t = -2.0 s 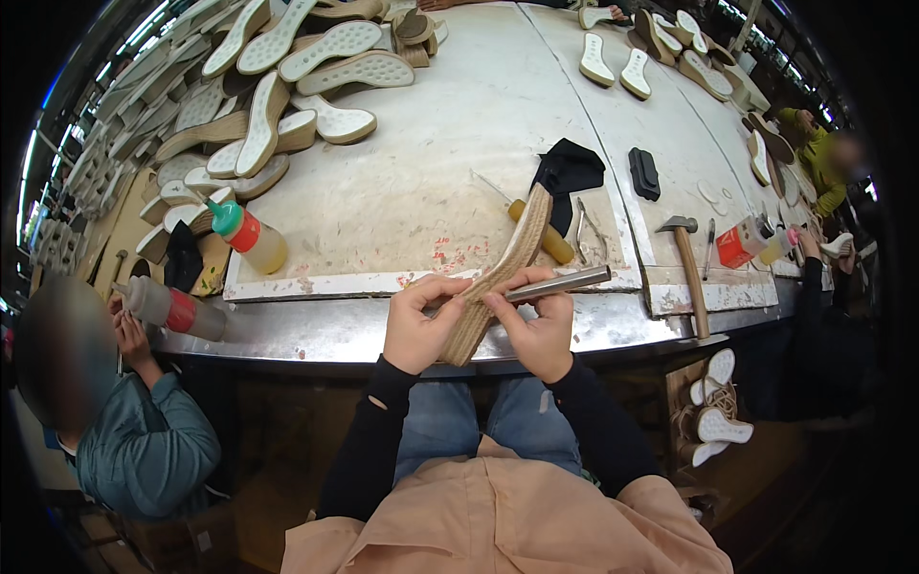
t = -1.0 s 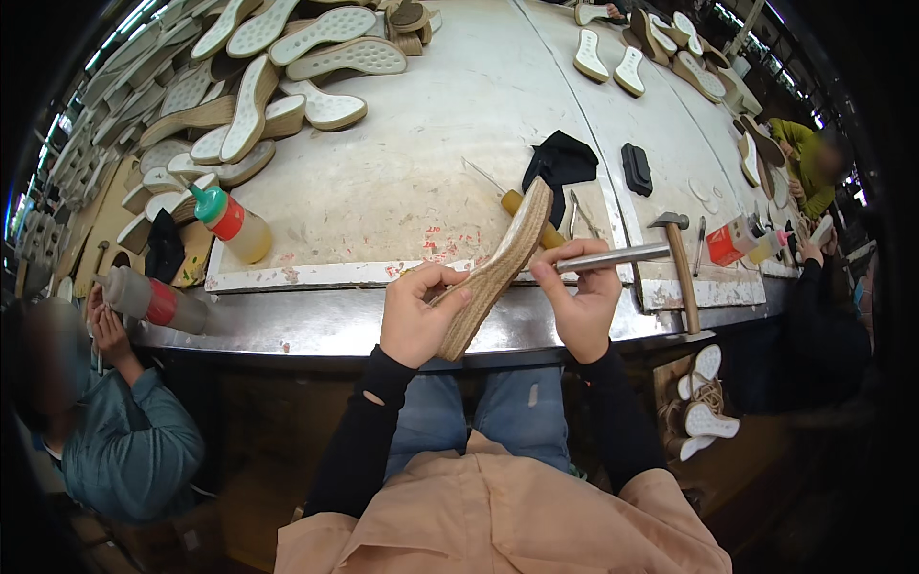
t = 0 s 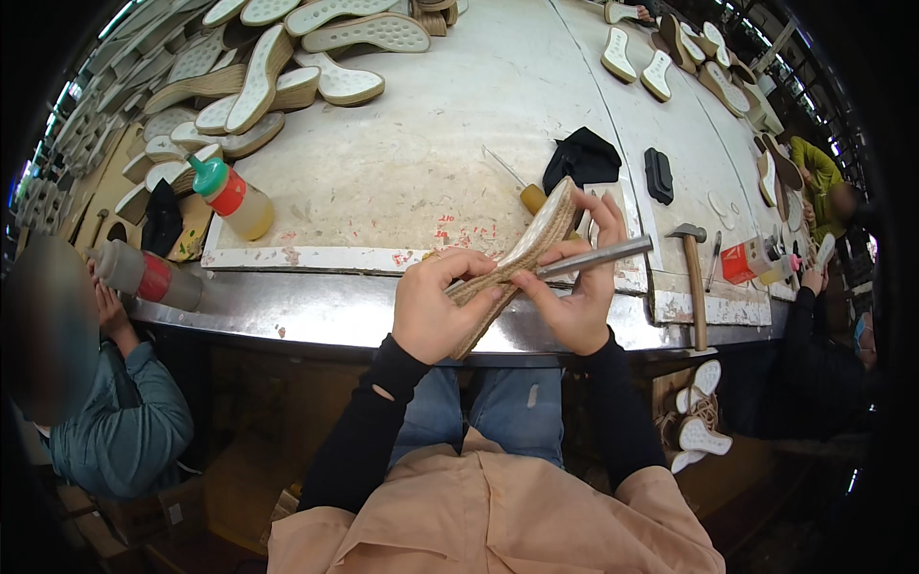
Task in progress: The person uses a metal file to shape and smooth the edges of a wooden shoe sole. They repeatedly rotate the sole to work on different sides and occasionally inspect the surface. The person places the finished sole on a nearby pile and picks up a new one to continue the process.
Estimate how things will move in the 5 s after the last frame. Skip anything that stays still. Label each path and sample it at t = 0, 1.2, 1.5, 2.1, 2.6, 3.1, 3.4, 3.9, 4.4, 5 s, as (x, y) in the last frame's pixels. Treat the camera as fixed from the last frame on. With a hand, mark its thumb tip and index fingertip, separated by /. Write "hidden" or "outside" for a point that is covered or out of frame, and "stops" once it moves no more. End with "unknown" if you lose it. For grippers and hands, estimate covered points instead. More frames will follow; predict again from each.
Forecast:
tan wedge shoe sole: (520, 264) (520, 265) (522, 270) (507, 323) stops
silver metal file tool: (589, 258) (599, 250) (611, 258) (596, 328) (601, 336) (595, 336) (595, 335) (595, 338) (585, 377) (584, 376)
left hand: (497, 291)/(490, 272) (499, 285)/(495, 267) (503, 290)/(498, 270) (489, 334)/(497, 308) (490, 336)/(497, 315) (487, 332)/(496, 313) (490, 330)/(497, 311) (487, 318)/(494, 309) stops
right hand: (518, 274)/(545, 264) (525, 274)/(536, 265) (532, 272)/(543, 260) (522, 330)/(549, 316) (521, 334)/(551, 330) (519, 333)/(549, 331) (517, 329)/(546, 330) (517, 328)/(544, 327) (514, 346)/(541, 349) (515, 348)/(542, 349)

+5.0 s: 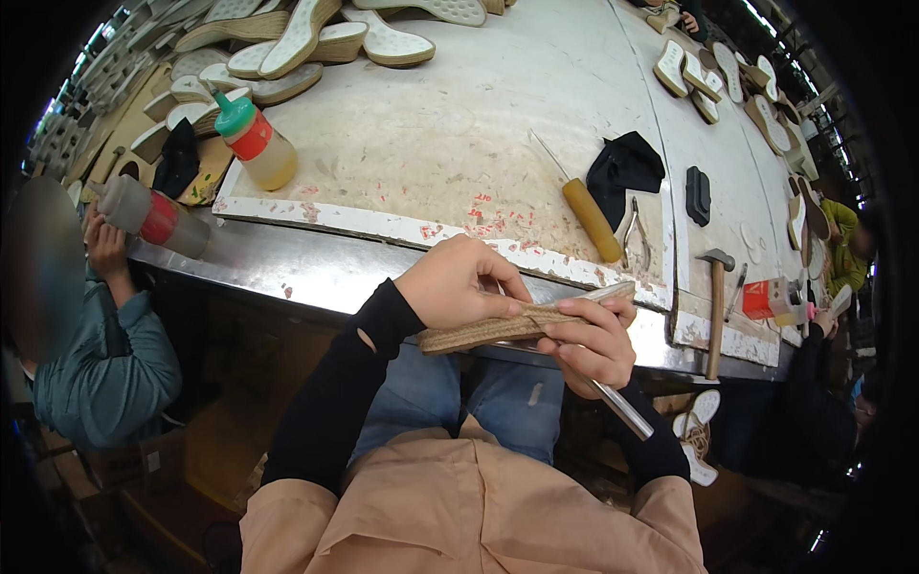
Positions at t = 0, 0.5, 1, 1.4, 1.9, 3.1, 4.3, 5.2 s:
silver metal file tool: (602, 387) (600, 387) (594, 390) (600, 363) (581, 235) (614, 360) (566, 217) (586, 278)
right hand: (535, 346)/(564, 352) (532, 344)/(561, 352) (529, 343)/(557, 352) (534, 324)/(557, 327) (534, 273)/(553, 255) (542, 329)/(564, 330) (528, 278)/(541, 257) (531, 299)/(547, 283)

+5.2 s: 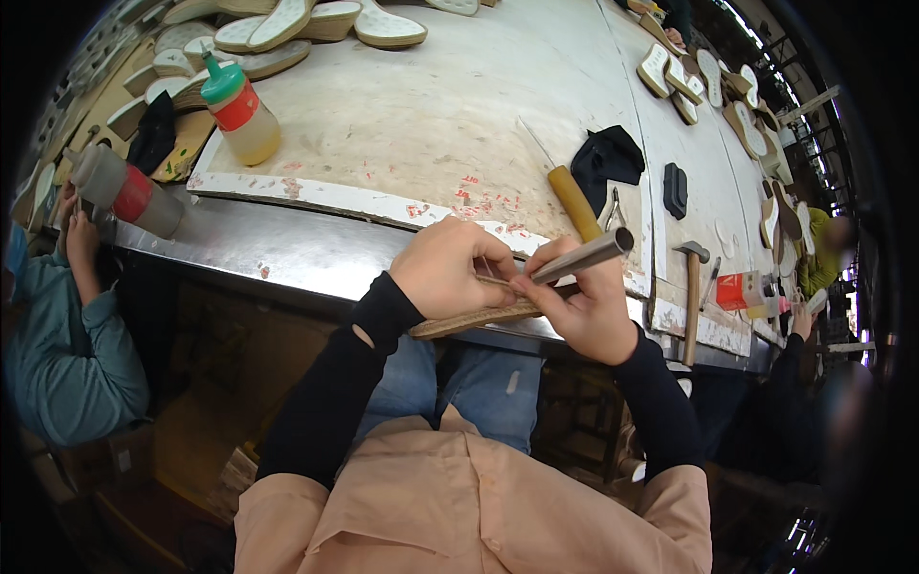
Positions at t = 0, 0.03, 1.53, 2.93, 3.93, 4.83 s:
silver metal file tool: (574, 260) (576, 255) (531, 198) (624, 284) (581, 264) (606, 352)
right hand: (520, 280)/(535, 264) (519, 281)/(534, 265) (507, 261)/(523, 238) (553, 278)/(572, 276) (527, 279)/(547, 267) (540, 318)/(570, 327)

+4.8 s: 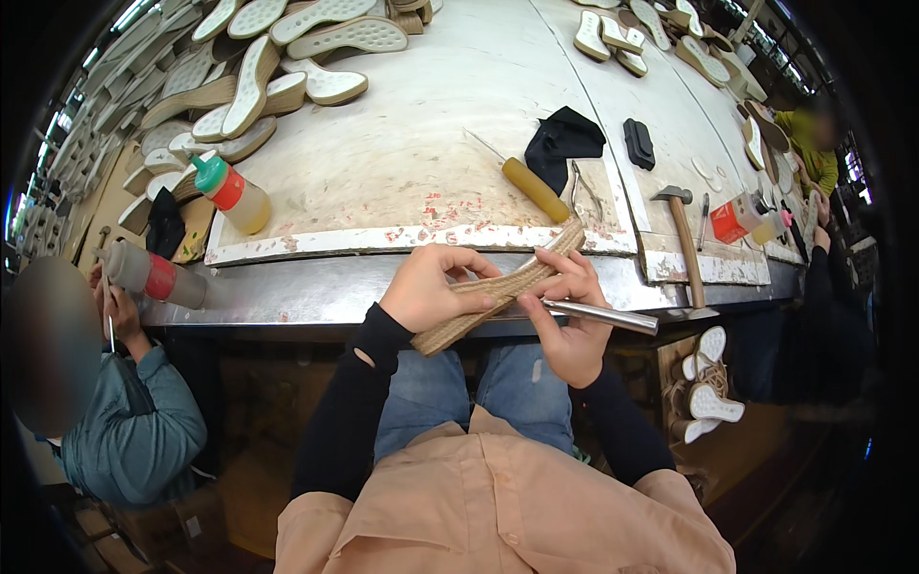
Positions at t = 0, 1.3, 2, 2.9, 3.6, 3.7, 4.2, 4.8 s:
tan wedge shoe sole: (510, 286) (461, 262) stops
silver metal file tool: (592, 313) (563, 289) (531, 354) (567, 278) (551, 319) (564, 290) (558, 300) (524, 219)
left hand: (490, 305)/(493, 278) (463, 281)/(447, 251) stops
right hand: (522, 298)/(549, 298) (501, 276)/(526, 268) (478, 293)/(498, 292) (505, 264)/(522, 258) (491, 276)/(510, 275) (497, 268)/(512, 268) (492, 277)/(511, 272) (485, 250)/(496, 241)

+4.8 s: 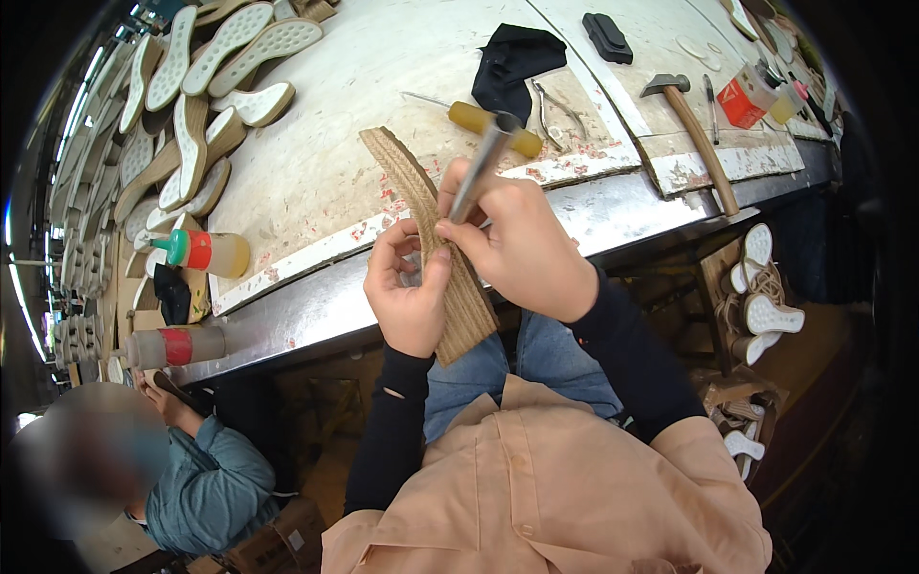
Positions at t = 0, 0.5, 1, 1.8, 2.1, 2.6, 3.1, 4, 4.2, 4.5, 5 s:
silver metal file tool: (478, 172) (523, 152) (554, 207) (534, 171) (556, 213) (555, 219) (552, 219) (549, 215) (549, 216) (547, 217) (572, 206)
right hand: (444, 222)/(453, 209) (464, 212)/(479, 190) (471, 227)/(489, 214) (469, 215)/(486, 195) (473, 229)/(491, 213) (479, 233)/(500, 219) (476, 233)/(496, 220) (489, 224)/(502, 213) (485, 226)/(504, 213) (474, 232)/(491, 214) (510, 212)/(526, 203)

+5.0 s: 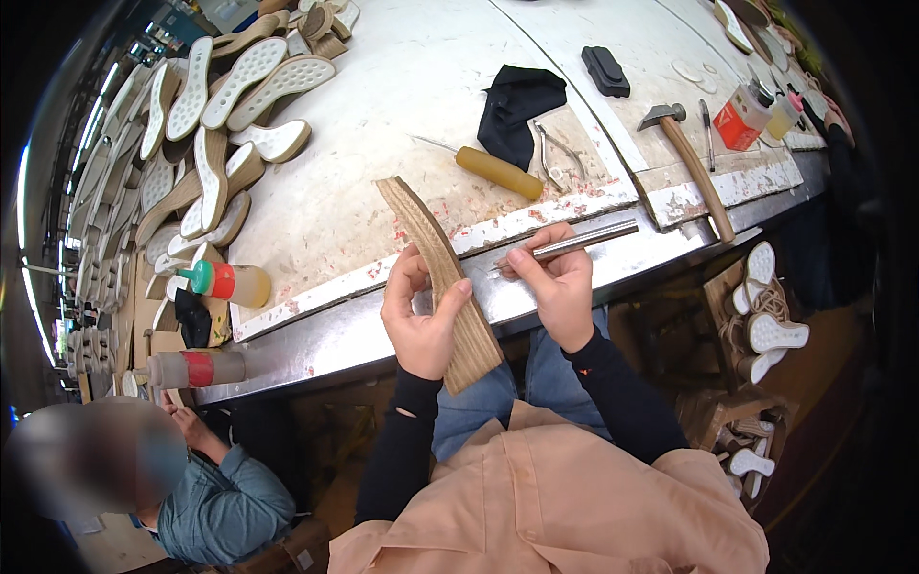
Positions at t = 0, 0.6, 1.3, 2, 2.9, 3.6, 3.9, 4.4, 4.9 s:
tan wedge shoe sole: (445, 278) (447, 277) (451, 265) (460, 289) (442, 261) (422, 261) stops
silver metal file tool: (572, 244) (576, 239) (565, 249) (570, 252) (569, 254) (566, 252) (527, 217) (522, 222) (510, 208)
left hand: (464, 286)/(440, 267) (453, 347)/(421, 313) (501, 359)/(441, 302) (510, 448)/(452, 370) (496, 373)/(449, 324) (441, 338)/(433, 341) (420, 279)/(386, 250) (423, 270)/(392, 240) (424, 272)/(396, 237)
right hand: (514, 252)/(528, 242) (524, 253)/(535, 244) (508, 259)/(524, 248) (515, 271)/(528, 257) (517, 269)/(529, 258) (496, 288)/(510, 270) (457, 244)/(473, 225) (450, 246)/(466, 227) (439, 248)/(452, 228)

